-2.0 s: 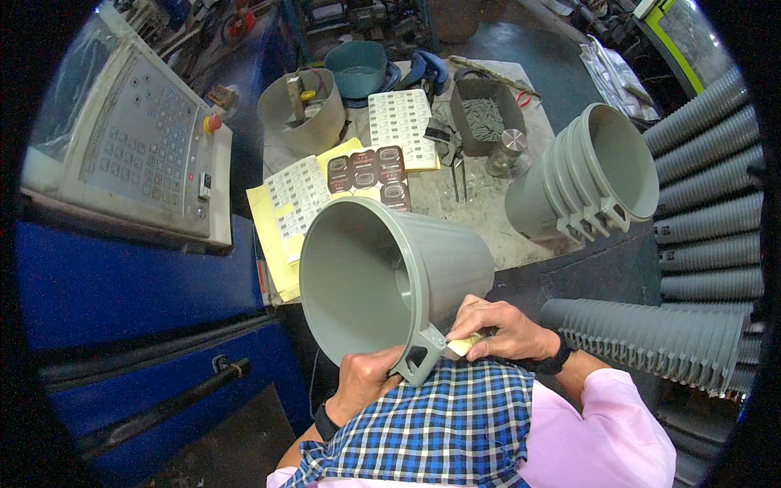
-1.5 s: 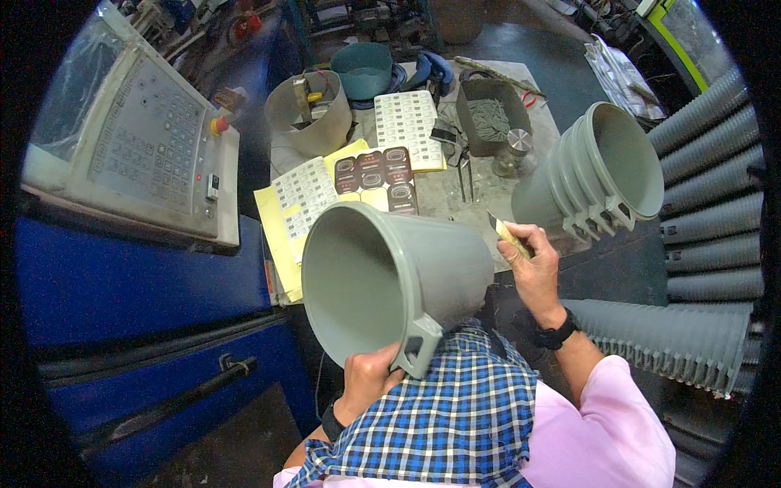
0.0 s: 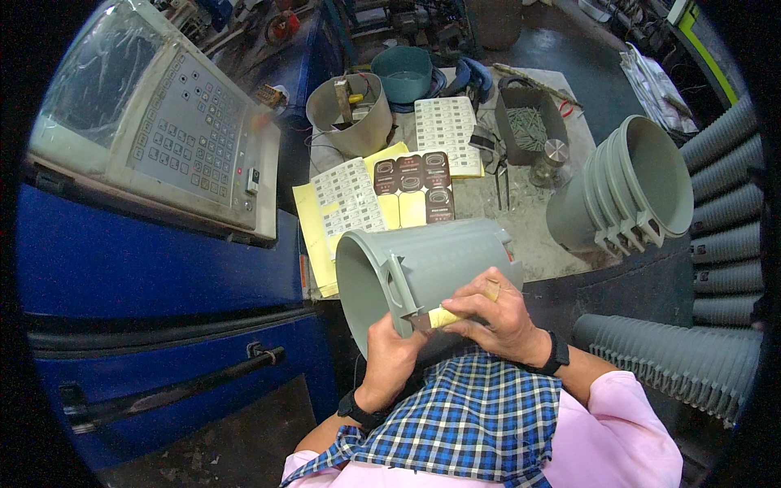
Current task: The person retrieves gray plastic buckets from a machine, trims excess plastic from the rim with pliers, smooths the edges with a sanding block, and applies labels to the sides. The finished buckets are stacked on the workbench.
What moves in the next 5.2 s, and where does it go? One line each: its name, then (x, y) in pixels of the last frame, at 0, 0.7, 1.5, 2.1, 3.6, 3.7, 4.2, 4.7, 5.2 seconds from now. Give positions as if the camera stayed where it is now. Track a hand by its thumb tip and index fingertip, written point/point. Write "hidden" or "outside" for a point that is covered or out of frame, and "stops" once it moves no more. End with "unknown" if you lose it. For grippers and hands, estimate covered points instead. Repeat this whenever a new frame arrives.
gray plastic bucket: (425, 281) (431, 278) (454, 248) (475, 216) stops
yellow-handled trimming knife: (447, 315) (517, 262) (512, 234) (529, 225) hidden hidden hidden (536, 226) (536, 226)
sheet of brown labels: (412, 195) (412, 195) (412, 195) (412, 195) (420, 222) (419, 221) (382, 218) (387, 271) (393, 279)
brown product label: (386, 177) (386, 177) (386, 177) (386, 177) (386, 177) (386, 177) (364, 176) (352, 237) (383, 233)
left hand: (427, 326)/(425, 318) (420, 264)/(421, 262) (389, 272)/(400, 270) (440, 241)/(426, 233) (388, 201)/(383, 207) (389, 201)/(387, 208) (369, 207)/(365, 205) (381, 269)/(374, 268) (358, 274)/(354, 269)
right hand: (450, 327)/(450, 304) (506, 267)/(504, 263) (503, 234)/(494, 239) (517, 219)/(514, 231) (535, 299)/(531, 299) (534, 299)/(530, 299) (477, 225)/(473, 216) (388, 270)/(387, 257) (414, 232)/(415, 231)

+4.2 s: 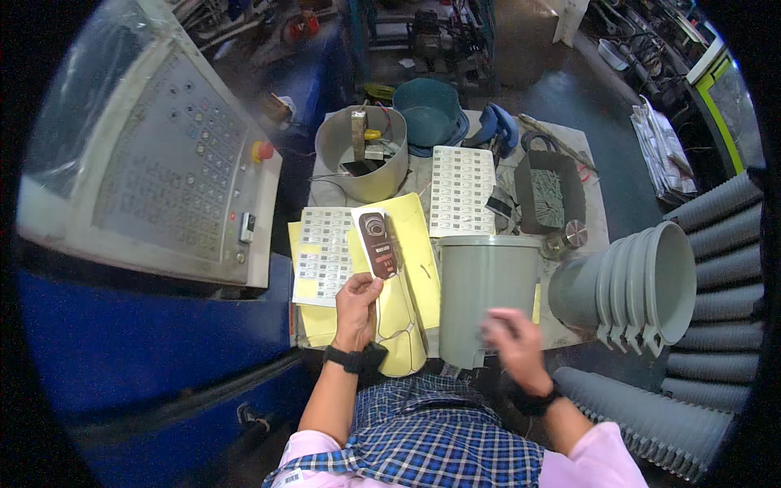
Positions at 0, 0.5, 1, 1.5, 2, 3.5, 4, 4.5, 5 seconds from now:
sheet of brown labels: (390, 290) (404, 377) (402, 369) (374, 276) (407, 274) stops
brown product label: (378, 244) (375, 351) (409, 350) (477, 309) (480, 354) (503, 299) stops
left hand: (379, 280)/(375, 277) (398, 372)/(390, 370) (368, 366)/(363, 359) (320, 266)/(313, 261) (463, 329)/(463, 319) (481, 285)/(465, 272) (471, 323)/(446, 316) (363, 362)/(350, 363) (288, 440)/(277, 439)
right hand: (496, 325)/(493, 314) (407, 377)/(408, 368) (440, 343)/(440, 340) (505, 319)/(503, 314) (519, 348)/(503, 333) (498, 311)/(508, 327) (500, 273)/(512, 284) (519, 323)/(524, 338) (382, 344)/(383, 335)

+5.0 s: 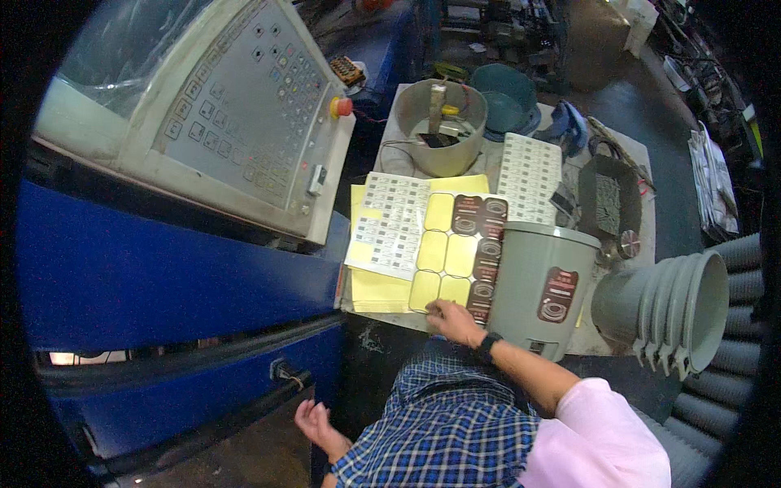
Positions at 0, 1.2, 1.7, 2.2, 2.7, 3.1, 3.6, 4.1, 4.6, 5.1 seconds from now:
white barcode sticker sheet: (388, 224) (381, 235) (415, 306) (459, 312) (467, 310) (459, 306) (423, 250) (420, 241) stops
brown product label: (558, 295) (558, 295) (558, 295) (558, 295) (558, 295) (558, 295) (558, 295) (561, 290) (579, 242) (582, 246)
small white barcode sticker: hidden hidden hidden hidden hidden (461, 358) (509, 295) (598, 348) (568, 350) (571, 304)
left hand: (316, 402)/(304, 400) (345, 390)/(345, 383) (402, 333)/(402, 326) (444, 369)/(445, 366) (459, 367)/(455, 369) (460, 355)/(447, 358) (398, 301)/(396, 300) (490, 341)/(510, 310) (493, 278)/(520, 246) (499, 279)/(519, 247)
right hand: (431, 319)/(432, 310) (412, 282)/(405, 269) (461, 348)/(454, 332) (457, 385)/(460, 375) (467, 377)/(469, 370) (462, 364)/(464, 355) (527, 298)/(520, 292) (603, 354)/(602, 343) (570, 371)/(571, 361) (550, 357)/(556, 339)

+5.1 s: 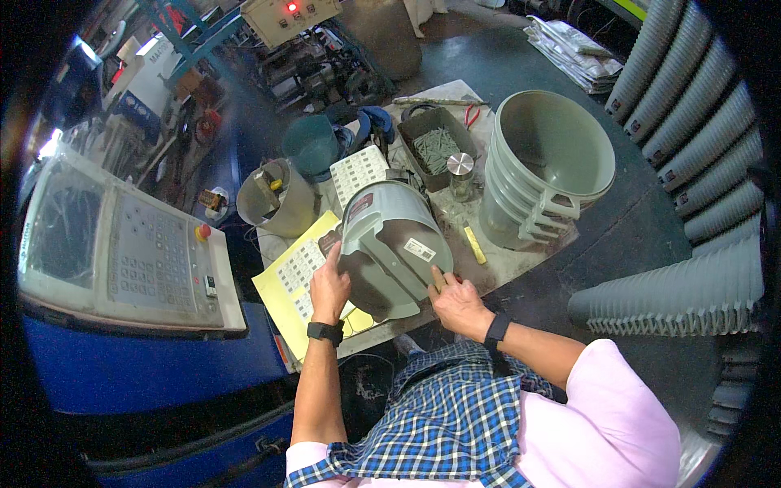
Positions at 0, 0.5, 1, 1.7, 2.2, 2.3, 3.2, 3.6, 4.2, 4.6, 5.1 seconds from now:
gray plastic bucket: (393, 249) (355, 285) (375, 323) (596, 103) (564, 125) (560, 126) (565, 131) stops
blue sliding machine door with black handle: (214, 464) (214, 464) (214, 464) (214, 464) (214, 464) (214, 464) (219, 484) outside outside hidden hidden
left hand: (341, 274)/(339, 242) (300, 337)/(296, 315) (296, 310)/(289, 290) (263, 369)/(263, 360) (247, 479)/(239, 477) (242, 466)/(236, 461) (245, 448)/(242, 444) outside outside unknown
right hand: (443, 303)/(436, 285) (485, 264)/(481, 249) (449, 270)/(435, 262) (685, 120)/(669, 113) (633, 116)/(631, 105) (629, 123)/(628, 109) (499, 319)/(494, 311) (411, 398)/(412, 393) (313, 428)/(315, 425) (230, 476)/(232, 475) (158, 474)/(157, 470)

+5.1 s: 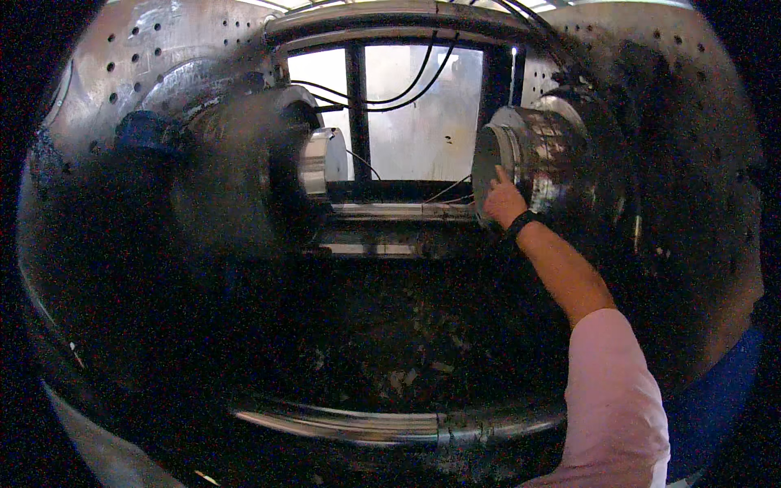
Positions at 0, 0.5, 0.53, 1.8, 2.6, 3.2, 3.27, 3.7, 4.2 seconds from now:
gray plastic bucket: (493, 171) (481, 179) (476, 179) hidden hidden hidden hidden hidden hidden
blue sliding machine door with black handle: hidden hidden hidden hidden outside (676, 448) (679, 443) hidden hidden
right hand: (488, 204)/(494, 205) (480, 207)/(483, 212) (473, 207)/(477, 211) outside unknown

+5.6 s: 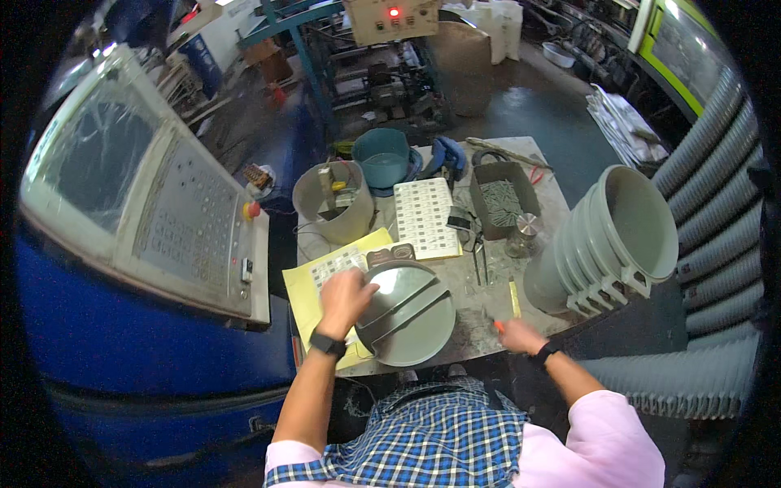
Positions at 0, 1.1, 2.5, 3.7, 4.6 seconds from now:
gray plastic bucket: (405, 312) (393, 325) (434, 343) (399, 346) (400, 346)
yellow-handled trimming knife: (514, 298) (505, 295) (519, 292) (445, 331) (435, 351)
orange-handled pliers: (498, 325) (474, 326) hidden hidden hidden
left hand: (381, 282)/(363, 285) (349, 389)/(349, 386) (400, 365)/(394, 344) (418, 387)/(415, 364) (414, 386)/(408, 366)
right hand: (498, 332)/(501, 332) (508, 302)/(514, 298) (513, 291)/(506, 279) (446, 339)/(445, 317) (437, 363)/(438, 346)

